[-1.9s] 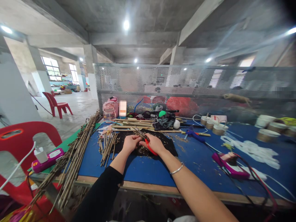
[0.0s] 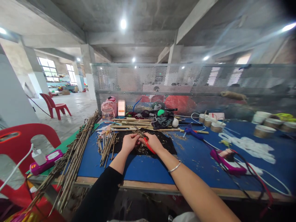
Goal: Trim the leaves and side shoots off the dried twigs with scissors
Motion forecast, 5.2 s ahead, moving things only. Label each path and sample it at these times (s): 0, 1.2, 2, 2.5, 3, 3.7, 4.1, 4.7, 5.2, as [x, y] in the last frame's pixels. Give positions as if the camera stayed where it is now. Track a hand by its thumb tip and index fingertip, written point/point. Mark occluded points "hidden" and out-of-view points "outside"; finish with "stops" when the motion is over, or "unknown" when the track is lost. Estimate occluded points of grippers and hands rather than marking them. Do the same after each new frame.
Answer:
right hand: [140, 139]/[141, 137] [138, 142]/[141, 136] [137, 143]/[141, 135] [138, 144]/[141, 138] [137, 145]/[141, 137] [137, 145]/[141, 137] [137, 145]/[140, 137] [137, 144]/[140, 137] [139, 141]/[141, 138]

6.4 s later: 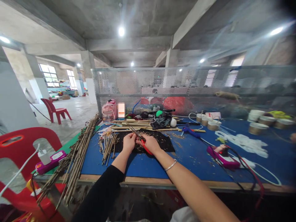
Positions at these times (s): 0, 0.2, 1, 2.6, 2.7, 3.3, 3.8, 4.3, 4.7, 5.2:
red-handled scissors: [142, 141] [142, 140] [143, 141] [147, 137] [148, 136] [149, 136] [147, 137] [149, 140] [149, 140] [150, 137]
dried twig: [137, 138] [137, 137] [137, 139] [132, 138] [135, 140] [125, 143] [114, 143] stops
heap of dried leaf trimmings: [140, 148] [140, 148] [140, 148] [140, 148] [140, 148] [140, 148] [144, 139] stops
left hand: [136, 134]/[138, 135] [135, 135]/[138, 134] [135, 137]/[137, 139] [123, 133]/[121, 132] [128, 134]/[124, 133] [120, 130]/[119, 129] [137, 131]/[139, 134] [136, 136]/[138, 137] [134, 135]/[136, 133] [134, 128]/[136, 130]
right hand: [138, 141]/[140, 138] [137, 143]/[141, 138] [138, 143]/[142, 140] [142, 136]/[145, 133] [143, 135]/[147, 132] [144, 135]/[147, 133] [141, 140]/[143, 134] [143, 142]/[146, 141] [143, 141]/[146, 141] [146, 137]/[148, 134]

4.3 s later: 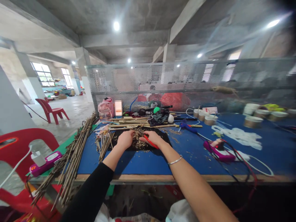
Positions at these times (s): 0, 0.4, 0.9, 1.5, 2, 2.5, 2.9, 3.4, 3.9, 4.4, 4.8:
red-handled scissors: [146, 138] [146, 137] [147, 135] [142, 124] [138, 127] [148, 129] [151, 130] [141, 134] stops
small bunch of dried sprigs: hidden hidden hidden [135, 135] [131, 132] [127, 131] [130, 130] [137, 136] [137, 135] stops
left hand: [133, 134]/[135, 134] [131, 132]/[133, 131] [131, 126]/[133, 128] [135, 128]/[137, 130] [130, 125]/[129, 128] [127, 126]/[127, 128] [130, 128]/[130, 129] [137, 132]/[136, 131] [139, 135]/[139, 132] [138, 133]/[137, 131] [137, 132]/[137, 130]
right hand: [140, 139]/[143, 138] [140, 139]/[143, 138] [143, 135]/[145, 131] [141, 124]/[136, 119] [136, 129]/[134, 123] [147, 133]/[144, 126] [147, 129]/[151, 128] [137, 136]/[140, 129] [136, 136]/[138, 131] [135, 137]/[139, 130] [135, 136]/[138, 133]

